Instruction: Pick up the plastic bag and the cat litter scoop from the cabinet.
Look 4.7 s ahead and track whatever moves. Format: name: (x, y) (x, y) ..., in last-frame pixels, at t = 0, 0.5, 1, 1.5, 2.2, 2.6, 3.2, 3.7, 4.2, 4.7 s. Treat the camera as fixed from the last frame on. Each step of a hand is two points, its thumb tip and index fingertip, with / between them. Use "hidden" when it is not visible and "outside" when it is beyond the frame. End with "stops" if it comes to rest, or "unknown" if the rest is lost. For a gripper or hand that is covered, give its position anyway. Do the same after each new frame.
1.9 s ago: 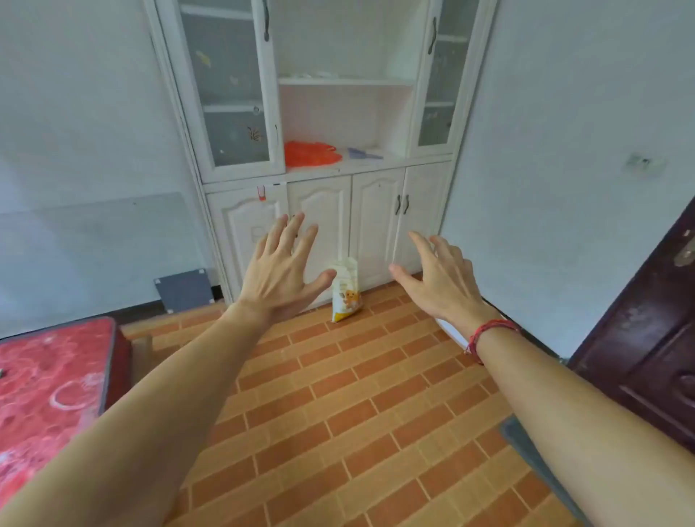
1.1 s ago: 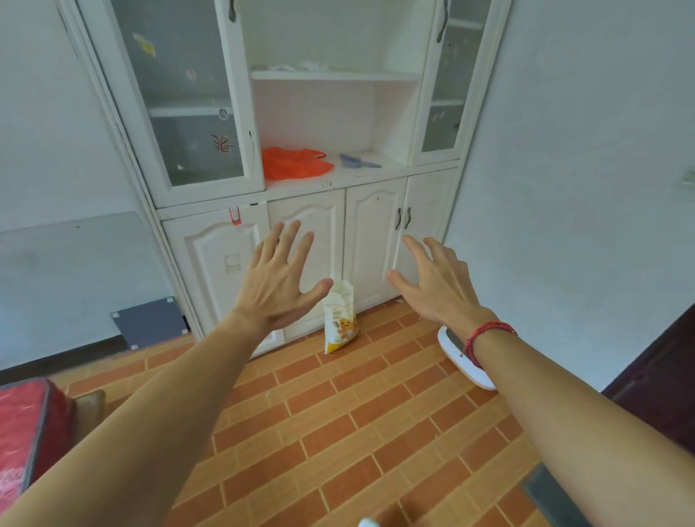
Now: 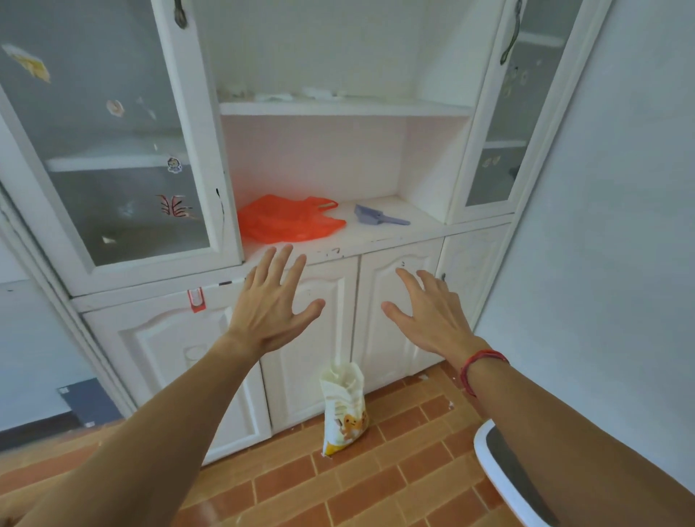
orange-red plastic bag: (283, 218) (283, 218) (283, 218) (283, 218) (283, 218) (285, 216) (284, 218) (293, 203) (320, 199) (367, 209)
grey-blue slotted litter scoop: (377, 217) (377, 217) (377, 217) (377, 217) (377, 217) (374, 217) (371, 214) (366, 185) (392, 188) (450, 214)
left hand: (321, 299)/(300, 257) (319, 241)/(305, 215) (326, 212)/(310, 198) (314, 200)/(295, 186) (310, 225)/(295, 195) (308, 234)/(289, 205) (296, 220)/(292, 220) (309, 198)/(303, 197) (336, 195)/(332, 195) (387, 213)/(382, 211)
right hand: (386, 300)/(402, 267) (374, 247)/(387, 226) (368, 214)/(376, 200) (350, 198)/(355, 185) (373, 208)/(378, 194) (382, 216)/(386, 215) (384, 214)/(387, 215) (379, 191)/(381, 189) (405, 194)/(408, 195) (461, 223)/(465, 226)

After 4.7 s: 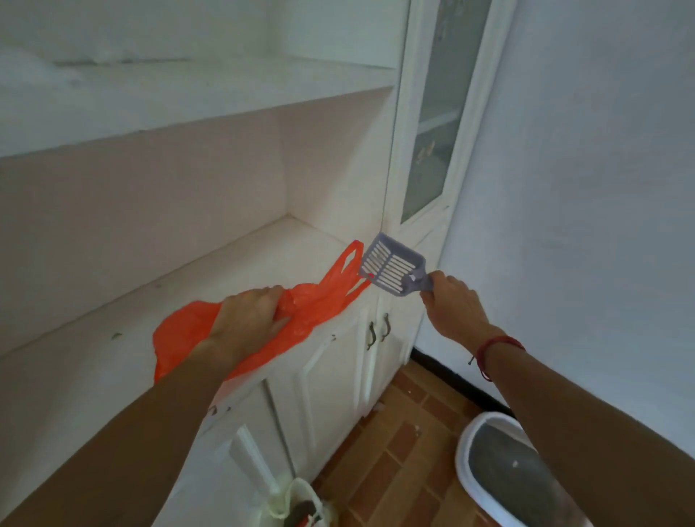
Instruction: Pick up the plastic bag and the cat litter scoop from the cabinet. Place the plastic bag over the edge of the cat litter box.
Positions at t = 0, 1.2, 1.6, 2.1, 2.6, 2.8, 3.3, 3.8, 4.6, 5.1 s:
orange-red plastic bag: (250, 326) (527, 424) (525, 409) (498, 375) (477, 389) (465, 403) (426, 436) (417, 439) (434, 434) (440, 441)
grey-blue slotted litter scoop: (400, 269) outside outside (640, 402) (582, 387) (554, 400) (483, 431) (459, 417) (454, 405) (454, 409)
left hand: (292, 308)/(281, 307) (562, 421)/(542, 415) (556, 407)/(531, 406) (520, 373)/(511, 379) (495, 388)/(489, 386) (480, 407)/(479, 401) (442, 439)/(431, 434) (428, 441)/(423, 433) (445, 445)/(435, 420) (433, 422)/(433, 422)
right hand: (426, 286)/(430, 287) outside outside (672, 425)/(678, 435) (612, 405)/(613, 409) (580, 415)/(577, 413) (497, 445)/(499, 447) (467, 433)/(469, 430) (447, 426)/(449, 425) (450, 429)/(454, 433)

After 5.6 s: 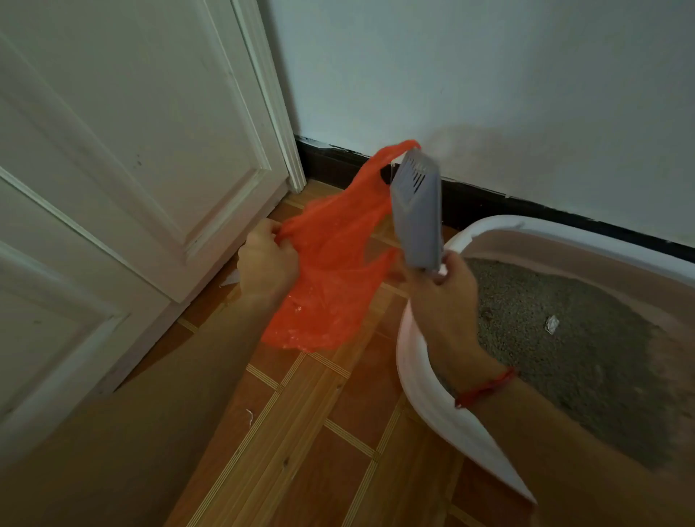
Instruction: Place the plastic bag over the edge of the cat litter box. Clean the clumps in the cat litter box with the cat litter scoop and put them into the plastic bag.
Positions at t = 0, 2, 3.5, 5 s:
orange-red plastic bag: (328, 266) (344, 313) (341, 327) (352, 315)
grey-blue slotted litter scoop: (419, 219) (425, 181) (548, 278) (503, 326)
left hand: (283, 234)/(286, 228) (321, 272)/(321, 285) (357, 272)/(343, 263) (374, 262)/(370, 267)
right hand: (396, 256)/(413, 253) (378, 238)/(388, 240) (594, 303)/(588, 298) (541, 332)/(524, 323)

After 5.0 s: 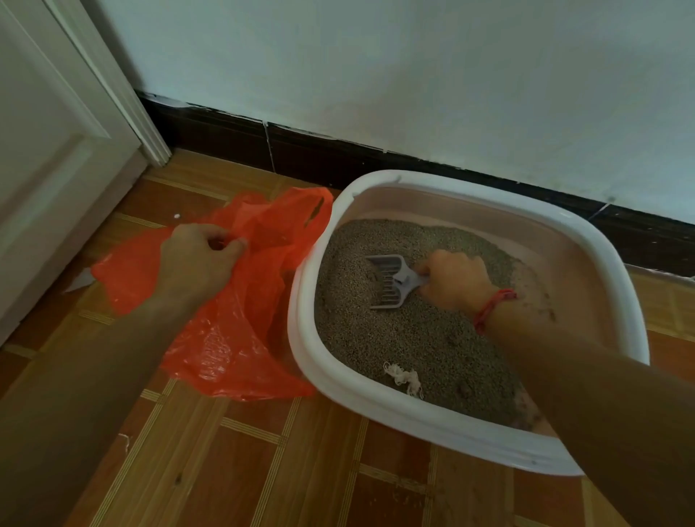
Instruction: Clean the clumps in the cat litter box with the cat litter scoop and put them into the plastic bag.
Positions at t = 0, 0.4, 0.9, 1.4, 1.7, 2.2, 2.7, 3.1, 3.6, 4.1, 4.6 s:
orange-red plastic bag: (228, 299) (226, 300) (221, 306) (220, 307) (221, 306) (222, 307) (213, 314) (205, 324) (197, 321) (214, 319) (221, 319)
grey-blue slotted litter scoop: (393, 281) (385, 272) (402, 260) (403, 256) (403, 259) (372, 276) (287, 281) (238, 283) (231, 283) (337, 268) (440, 278)
left hand: (245, 234)/(243, 242) (235, 238)/(235, 250) (229, 233)/(228, 246) (226, 236)/(223, 244) (227, 237)/(224, 246) (225, 235)/(223, 245) (216, 234)/(224, 247) (198, 233)/(211, 248) (186, 240)/(201, 246) (206, 247)/(216, 262) (220, 254)/(226, 269)
right hand: (425, 281)/(411, 275) (421, 282)/(410, 272) (442, 272)/(429, 259) (445, 272)/(432, 256) (445, 273)/(431, 257) (420, 286)/(400, 270) (339, 280)/(331, 279) (259, 276)/(267, 269) (262, 274)/(267, 273) (399, 264)/(392, 265) (483, 270)/(481, 276)

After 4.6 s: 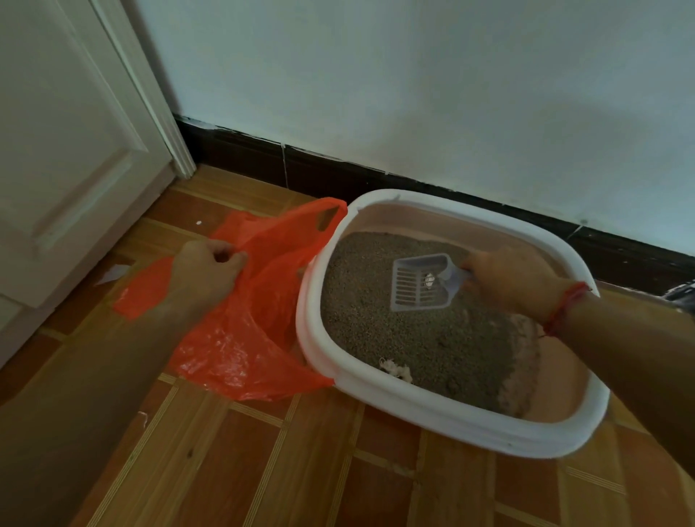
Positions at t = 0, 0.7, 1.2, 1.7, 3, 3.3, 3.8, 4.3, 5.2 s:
grey-blue slotted litter scoop: (431, 281) (393, 299) (382, 303) (398, 273) (424, 258) (470, 263) (490, 292) (456, 290) (438, 257)
left hand: (244, 251)/(248, 264) (254, 257)/(260, 268) (254, 259)/(260, 270) (247, 254)/(251, 267) (249, 256)/(255, 270) (261, 257)/(265, 270) (269, 258)/(273, 267) (264, 259)/(267, 270) (254, 254)/(262, 265)
right hand: (467, 275)/(466, 281) (417, 295)/(420, 297) (401, 307)/(399, 305) (433, 278)/(426, 275) (450, 269)/(445, 267) (500, 271)/(503, 272) (512, 293)/(532, 295) (462, 283)/(483, 302) (457, 267)/(457, 266)

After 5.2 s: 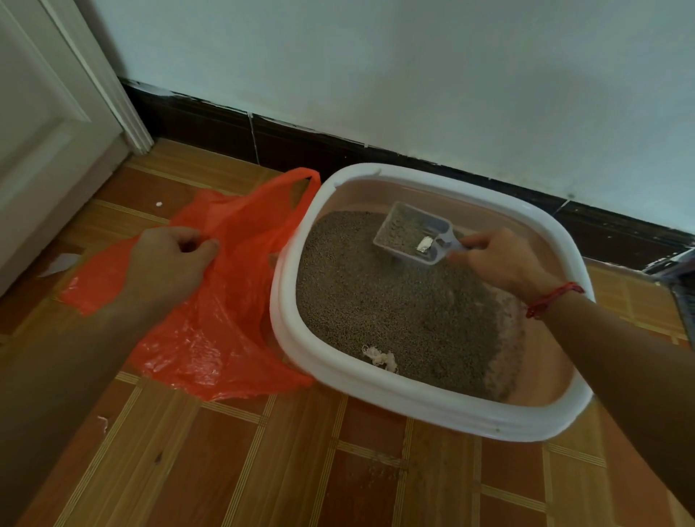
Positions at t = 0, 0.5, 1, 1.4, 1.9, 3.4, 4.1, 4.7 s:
orange-red plastic bag: (208, 293) (206, 299) (205, 299) (200, 300) (193, 302) (197, 308) (213, 310) (216, 309)
grey-blue slotted litter scoop: (422, 237) (417, 240) (416, 241) (399, 245) (301, 264) (308, 265) (447, 278) (481, 326)
left hand: (217, 237)/(226, 250) (209, 236)/(218, 249) (211, 235)/(219, 249) (207, 235)/(213, 248) (194, 228)/(198, 246) (190, 246)/(201, 260) (223, 253)/(227, 267) (232, 257)/(233, 273)
right hand: (442, 246)/(442, 246) (441, 250)/(439, 247) (443, 249)/(440, 249) (428, 251)/(423, 249) (335, 262)/(336, 264) (352, 255)/(355, 258) (487, 278)/(480, 273) (511, 327)/(511, 317)

